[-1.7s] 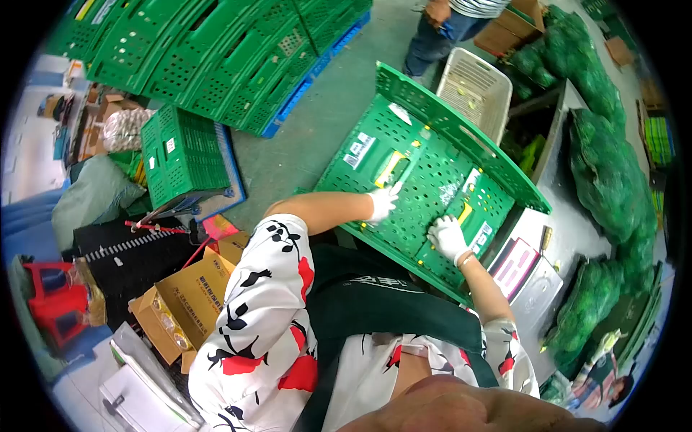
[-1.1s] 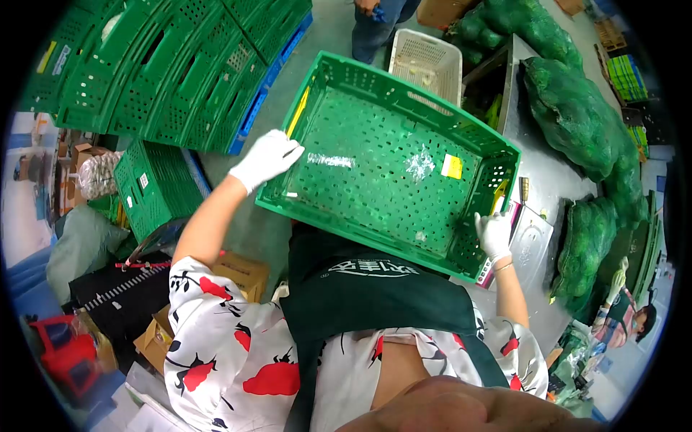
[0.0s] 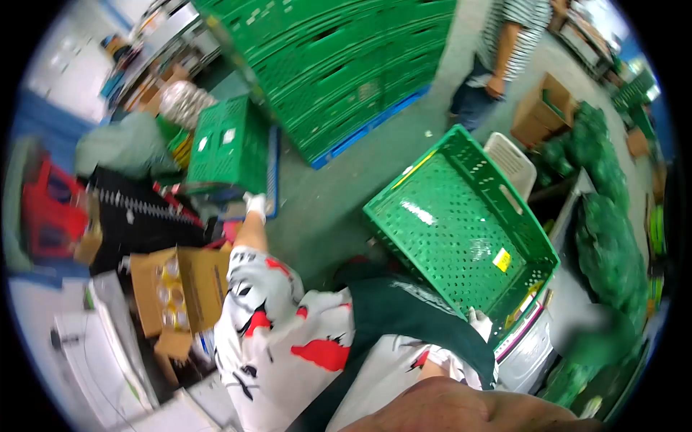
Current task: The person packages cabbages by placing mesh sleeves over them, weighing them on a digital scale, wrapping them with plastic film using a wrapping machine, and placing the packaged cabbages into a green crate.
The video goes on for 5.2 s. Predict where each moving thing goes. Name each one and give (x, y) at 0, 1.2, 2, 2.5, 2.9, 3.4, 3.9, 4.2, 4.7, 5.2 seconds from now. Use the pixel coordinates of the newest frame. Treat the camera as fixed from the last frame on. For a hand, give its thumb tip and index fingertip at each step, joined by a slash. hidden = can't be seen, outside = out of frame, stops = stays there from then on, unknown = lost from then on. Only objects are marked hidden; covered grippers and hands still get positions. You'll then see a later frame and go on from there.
green plastic crate: (463, 235) (478, 239) (475, 247) (477, 270) (505, 324) stops
left hand: (263, 194)/(246, 192) (400, 232)/(409, 219) (408, 229)/(414, 219) (444, 283)/(458, 276) (469, 401)/(478, 407) outside outside outside outside outside
right hand: (472, 309)/(471, 316) (492, 309)/(486, 314) (501, 318)/(495, 318) outside outside outside outside outside outside outside

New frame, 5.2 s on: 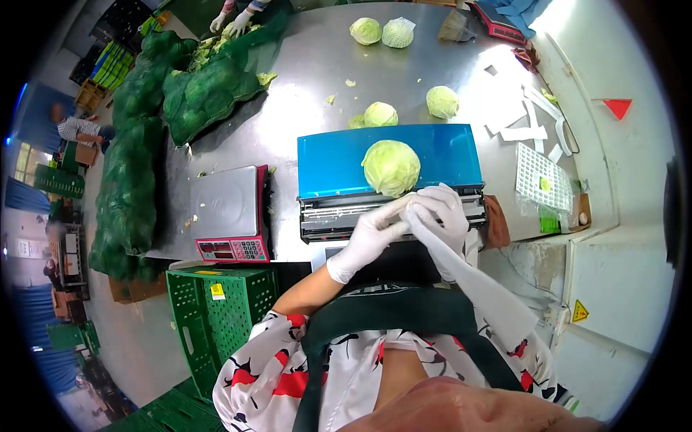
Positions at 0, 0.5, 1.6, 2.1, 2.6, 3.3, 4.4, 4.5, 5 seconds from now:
pale green cabbage: (391, 167) (391, 167) (407, 144) (356, 144) (251, 189) (178, 229) (176, 221) (177, 221) (176, 215)
white foam mesh sleeve: (460, 265) (382, 277) (271, 178) (293, 133) (190, 242) (181, 252) (173, 241) (173, 240) (171, 231)
wooden-handled knife: (191, 222) (191, 222) (191, 222) (191, 222) (191, 222) (191, 222) (156, 191) (164, 180) (199, 161)
left hand: (408, 225)/(411, 196) (387, 238)/(403, 232) (274, 172)/(257, 152) (358, 188)/(319, 122) (194, 235)/(181, 230) (201, 239)/(180, 234) (198, 231)/(169, 221) (197, 229)/(170, 223) (191, 219)/(168, 216)
right hand: (413, 205)/(419, 202) (434, 249)/(427, 252) (399, 140)/(422, 123) (377, 127)/(353, 125) (267, 161)/(259, 168) (166, 222)/(177, 221) (156, 182)/(159, 177) (168, 165)/(171, 164) (203, 164)/(203, 154)

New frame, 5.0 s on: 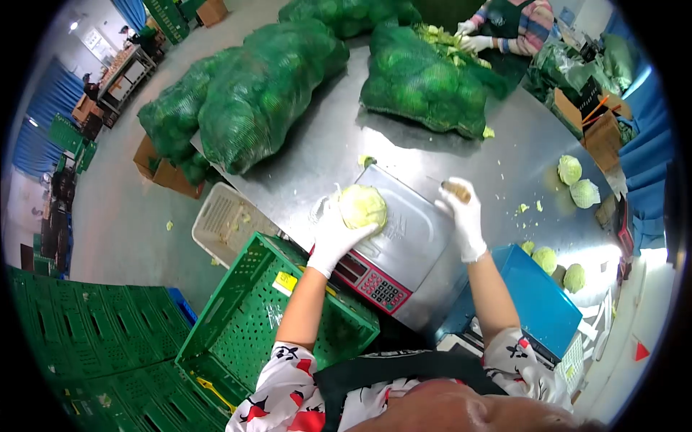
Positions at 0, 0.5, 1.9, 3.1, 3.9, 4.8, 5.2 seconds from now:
pale green cabbage: (362, 208) (367, 208) (352, 216) (337, 211) (337, 213) (389, 219) (389, 219)
white foam mesh sleeve: (324, 210) (328, 209) (316, 218) (316, 215) (314, 219) (343, 213) (318, 310)
wooden-handled knife: (450, 188) (429, 221) (414, 171) (346, 213) (414, 139) (458, 256) (464, 259)
loose cabbage leaf: hidden hidden (391, 180) (379, 121) stops
left hand: (373, 227)/(336, 189) (380, 226)/(342, 185) (354, 245)/(332, 197) (345, 225)/(334, 207) (336, 227)/(328, 204) (358, 212)/(355, 190) (364, 255)/(369, 260)
right hand: (446, 192)/(450, 180) (431, 243)/(431, 232) (426, 184)/(422, 178) (360, 229)/(367, 201) (405, 138)/(411, 132) (461, 243)/(468, 242) (377, 272)/(367, 262)

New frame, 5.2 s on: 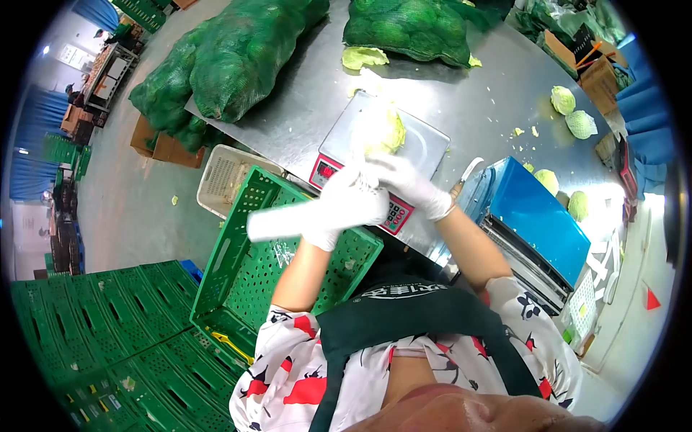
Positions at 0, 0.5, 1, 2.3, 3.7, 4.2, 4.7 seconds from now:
pale green cabbage: (381, 131) (381, 131) (381, 131) (400, 173) (554, 245) stops
white foam mesh sleeve: (316, 216) (367, 250) (379, 214) (392, 164) (551, 236) stops
left hand: (356, 156)/(360, 159) (354, 196)/(372, 193) (359, 217)/(367, 208) (378, 147)/(398, 145) (556, 244)/(554, 219) (499, 247)/(505, 226) (504, 243)/(511, 240)
right hand: (368, 168)/(359, 163) (387, 225)/(387, 234) (407, 214)/(381, 190) (410, 142)/(415, 138) (570, 255)/(573, 245) (555, 293)/(566, 295) (561, 293)/(562, 288)

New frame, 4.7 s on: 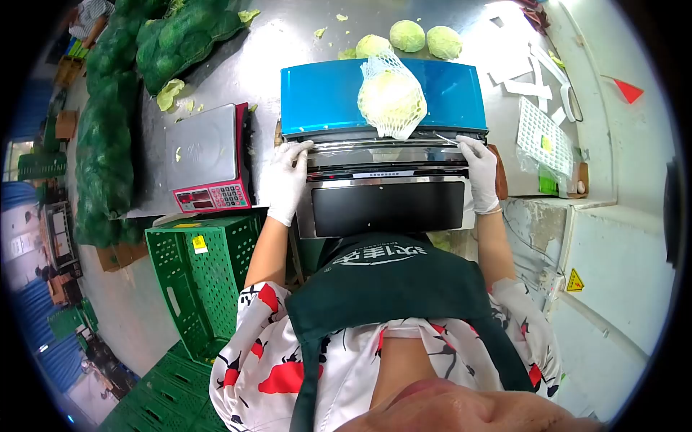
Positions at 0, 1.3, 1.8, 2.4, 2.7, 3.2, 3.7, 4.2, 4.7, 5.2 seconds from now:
pale green cabbage: (390, 100) (390, 100) (389, 105) (394, 218) (391, 216) (382, 243) (403, 269) (338, 244) (205, 258) hidden
white foam mesh sleeve: (390, 96) (390, 96) (388, 106) (394, 218) (391, 217) (382, 243) (404, 269) (339, 243) (205, 258) hidden
clear plastic film sheet: (384, 146) (392, 90) (390, 118) (391, 205) (385, 209) (383, 242) (401, 264) (337, 245) (205, 257) hidden
left hand: (304, 151)/(310, 144) (331, 101)/(307, 63) (384, 117)/(368, 86) (381, 207)/(383, 218) (358, 236)/(359, 216) (365, 254)/(359, 253) (398, 221)/(412, 200) (302, 210)/(341, 204) (186, 263)/(197, 246) (308, 56)/(297, 33)
right hand: (462, 146)/(459, 139) (480, 87)/(487, 67) (404, 87)/(398, 84) (411, 195)/(392, 200) (424, 233)/(423, 222) (410, 245)/(412, 247) (412, 229)/(391, 224) (432, 193)/(434, 190) (499, 103)/(496, 103) (494, 77)/(491, 68)

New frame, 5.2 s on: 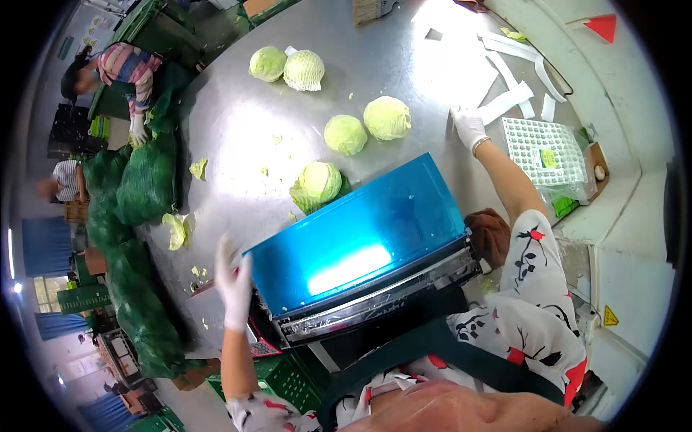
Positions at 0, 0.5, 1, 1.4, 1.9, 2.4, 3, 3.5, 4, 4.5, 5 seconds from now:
pale green cabbage: (387, 118) (393, 117) (347, 241) (347, 272) (347, 272) (347, 272) (318, 277) (340, 273) (325, 254) (325, 254) (310, 259)
white foam mesh sleeve: (471, 92) (489, 113) (511, 281) (423, 383) (355, 360) (366, 276) (327, 260) (335, 263) (323, 251) (323, 251) (310, 259)
clear plastic film sheet: hidden hidden hidden hidden hidden hidden hidden hidden (351, 306) (303, 403) (310, 291)
left hand: (248, 257)/(227, 237) (397, 137)/(393, 93) (359, 270)/(329, 216) (364, 348)/(350, 322) (350, 376)/(360, 354) (310, 296)/(300, 279) (278, 264)/(297, 245) (263, 266)/(255, 247) (306, 322)/(279, 311) (247, 410)/(237, 387) (304, 299)/(278, 247)
right hand: (460, 117)/(452, 106) (536, 110)/(539, 91) (478, 181)/(468, 185) (346, 339)/(345, 329) (387, 366)/(377, 357) (409, 259)/(411, 251) (339, 224)/(320, 220) (338, 295)/(356, 246) (410, 283)/(428, 264) (432, 416)/(430, 410) (301, 299)/(296, 248)

